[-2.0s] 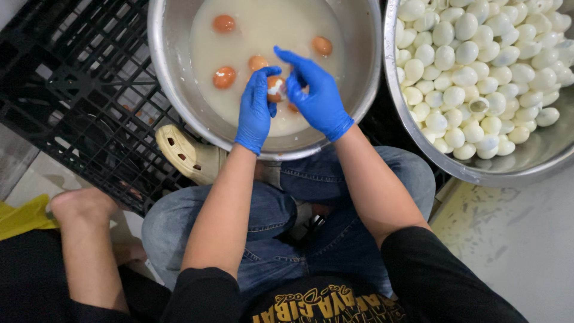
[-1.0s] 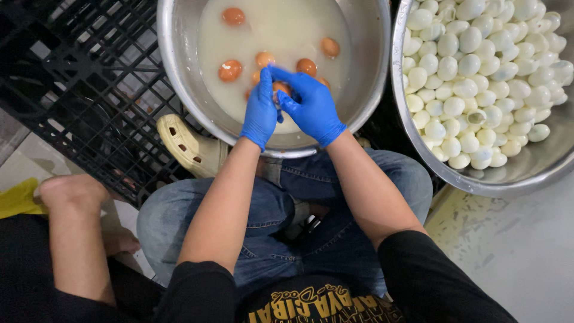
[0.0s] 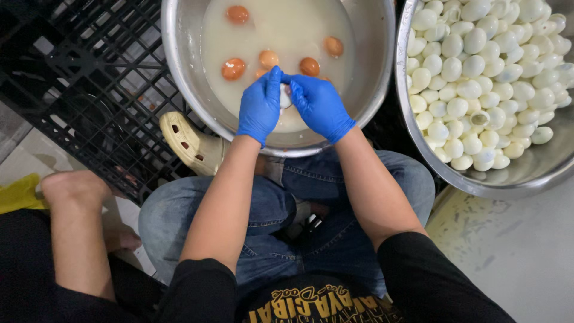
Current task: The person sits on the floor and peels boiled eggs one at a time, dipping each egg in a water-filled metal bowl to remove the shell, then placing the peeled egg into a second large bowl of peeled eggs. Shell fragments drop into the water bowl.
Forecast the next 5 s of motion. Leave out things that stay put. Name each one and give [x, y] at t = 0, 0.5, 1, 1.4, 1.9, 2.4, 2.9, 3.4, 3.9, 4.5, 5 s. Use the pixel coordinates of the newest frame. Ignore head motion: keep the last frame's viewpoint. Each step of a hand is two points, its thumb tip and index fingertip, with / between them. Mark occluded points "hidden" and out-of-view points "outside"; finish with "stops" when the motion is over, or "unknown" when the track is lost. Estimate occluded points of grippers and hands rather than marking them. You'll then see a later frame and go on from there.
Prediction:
boiled egg: [284, 94] [288, 91] [290, 95] [289, 79] [290, 85] [288, 88] [281, 89] [262, 87] [268, 92] [276, 89] [269, 87]
left hand: [276, 68]/[281, 76] [283, 74]/[285, 79] [289, 79]/[282, 86] [279, 69]/[280, 67] [278, 72]/[284, 71] [282, 73]/[282, 79] [271, 73]/[277, 78] [241, 68]/[261, 78] [259, 74]/[260, 78] [279, 79]/[283, 71] [259, 73]/[269, 75]
right hand: [288, 85]/[280, 75] [302, 73]/[296, 64] [295, 81]/[293, 84] [306, 67]/[294, 65] [307, 70]/[301, 75] [303, 73]/[293, 79] [296, 77]/[283, 82] [278, 77]/[273, 78] [278, 85]/[270, 93] [325, 60]/[309, 66] [307, 76]/[302, 78]

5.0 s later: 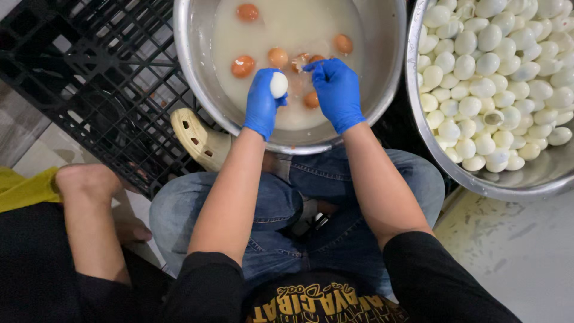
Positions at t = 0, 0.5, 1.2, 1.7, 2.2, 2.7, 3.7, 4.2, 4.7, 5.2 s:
boiled egg: [278, 85] [278, 113] [284, 104] [289, 96] [366, 47] [428, 46] hidden hidden hidden hidden
boiled egg: hidden hidden hidden hidden [266, 112] [267, 110] [270, 114] [303, 81] [284, 98] [280, 74]
left hand: [269, 71]/[278, 73] [276, 73]/[277, 75] [271, 94]/[262, 86] [269, 108]/[263, 99] [269, 118]/[266, 107] [271, 118]/[265, 107] [273, 121]/[266, 112] [298, 108]/[294, 69] [266, 82]/[274, 64] [264, 73]/[268, 66]
right hand: [316, 74]/[311, 75] [301, 77]/[285, 85] [275, 126]/[277, 116] [292, 96]/[279, 95] [362, 39]/[359, 36] [428, 43]/[431, 33] [388, 47]/[389, 42] [292, 83]/[300, 65] [273, 100]/[282, 103] [274, 79]/[282, 74]

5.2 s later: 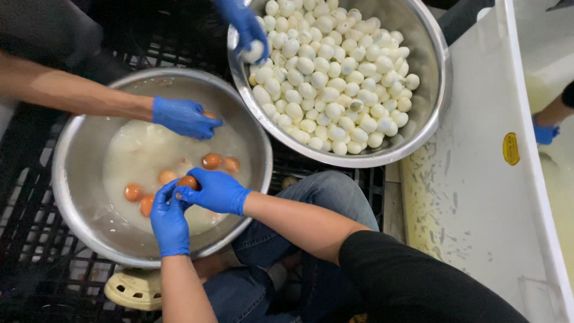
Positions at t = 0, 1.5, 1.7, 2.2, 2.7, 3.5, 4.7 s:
boiled egg: [187, 185] [182, 185] [183, 184] [181, 184] [182, 188] [183, 193] [204, 191]
left hand: [176, 192]/[177, 184] [188, 190]/[179, 183] [186, 189]/[180, 181] [184, 188]/[177, 179] [173, 191]/[183, 180] [176, 191]/[183, 186] [186, 182]/[190, 187]
right hand: [180, 195]/[188, 184] [193, 182]/[181, 174] [195, 180]/[184, 174] [191, 176]/[183, 173] [185, 184]/[180, 178] [193, 169]/[188, 169] [199, 176]/[199, 180]

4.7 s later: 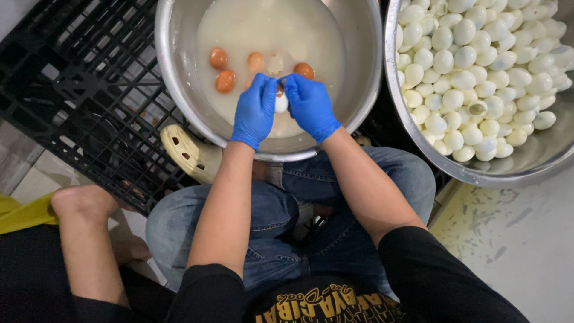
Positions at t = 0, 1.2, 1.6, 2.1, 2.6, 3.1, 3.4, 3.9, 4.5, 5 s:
boiled egg: [280, 99] [277, 95] [275, 91] [278, 92] [280, 96] [276, 91] [275, 96] [267, 87] [321, 57] [313, 55]
left hand: [273, 80]/[271, 87] [266, 78]/[267, 81] [261, 75]/[269, 78] [281, 89]/[276, 82] [273, 82]/[283, 83] [262, 78]/[276, 88] [260, 80]/[276, 87] [249, 71]/[268, 84] [279, 102]/[266, 100] [246, 99]/[234, 90]
right hand: [284, 81]/[280, 85] [284, 84]/[280, 90] [297, 74]/[280, 75] [298, 72]/[292, 74] [285, 82]/[283, 82] [275, 89]/[277, 84] [295, 73]/[287, 77] [295, 77]/[298, 77] [322, 45]/[323, 31] [317, 62]/[324, 54]

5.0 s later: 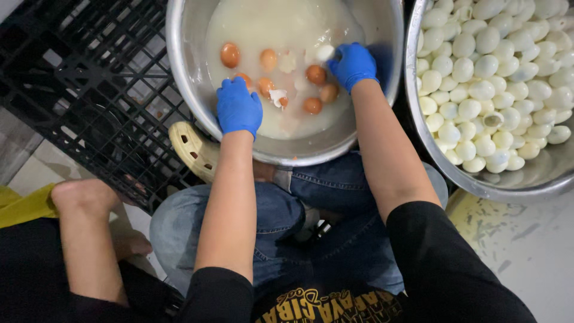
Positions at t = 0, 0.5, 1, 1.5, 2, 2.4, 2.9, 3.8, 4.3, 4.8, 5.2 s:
boiled egg: [326, 54] [308, 85] [419, 55] hidden hidden hidden hidden hidden hidden hidden hidden
boiled egg: [241, 83] [266, 109] [275, 103] [288, 81] [286, 83] [290, 75] [287, 79] [271, 69] [294, 82] stops
left hand: [255, 97]/[243, 86] [261, 112]/[252, 99] [281, 101]/[266, 100] [273, 80]/[283, 80] [270, 80]/[279, 74] [279, 81]/[280, 69] [271, 78]/[279, 67] [260, 76]/[259, 60] [289, 83]/[279, 78] [286, 83]/[284, 68] [286, 84]/[285, 67]
right hand: [329, 61]/[337, 53] [309, 95]/[300, 80] [456, 56]/[410, 48] [290, 89]/[291, 69] [304, 73]/[296, 73] [292, 83]/[296, 70] [307, 73]/[301, 65] [297, 87]/[293, 80] [308, 73]/[301, 57] [295, 81]/[301, 53] [311, 77]/[307, 47]

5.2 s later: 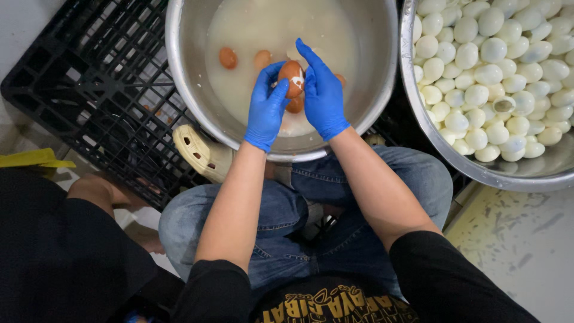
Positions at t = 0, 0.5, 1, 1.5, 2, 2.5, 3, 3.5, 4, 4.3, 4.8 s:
boiled egg: [291, 79] [280, 69] [288, 76] [283, 73] [288, 77] [288, 78] [283, 73] [283, 75] [294, 87] [290, 80] [290, 87]
left hand: [285, 82]/[283, 66] [286, 82]/[269, 60] [286, 84]/[276, 63] [280, 79]/[272, 62] [279, 80]/[279, 65] [292, 85]/[282, 68] [280, 78]/[275, 62] [287, 81]/[276, 66] [289, 85]/[289, 74] [284, 79]/[283, 68] [289, 84]/[287, 77]
right hand: [308, 74]/[303, 45] [296, 75]/[296, 57] [307, 67]/[308, 63] [298, 78]/[295, 63] [318, 63]/[316, 49] [305, 73]/[302, 74] [312, 65]/[306, 57] [292, 82]/[299, 74] [320, 60]/[325, 55] [292, 84]/[296, 55] [303, 79]/[299, 61]

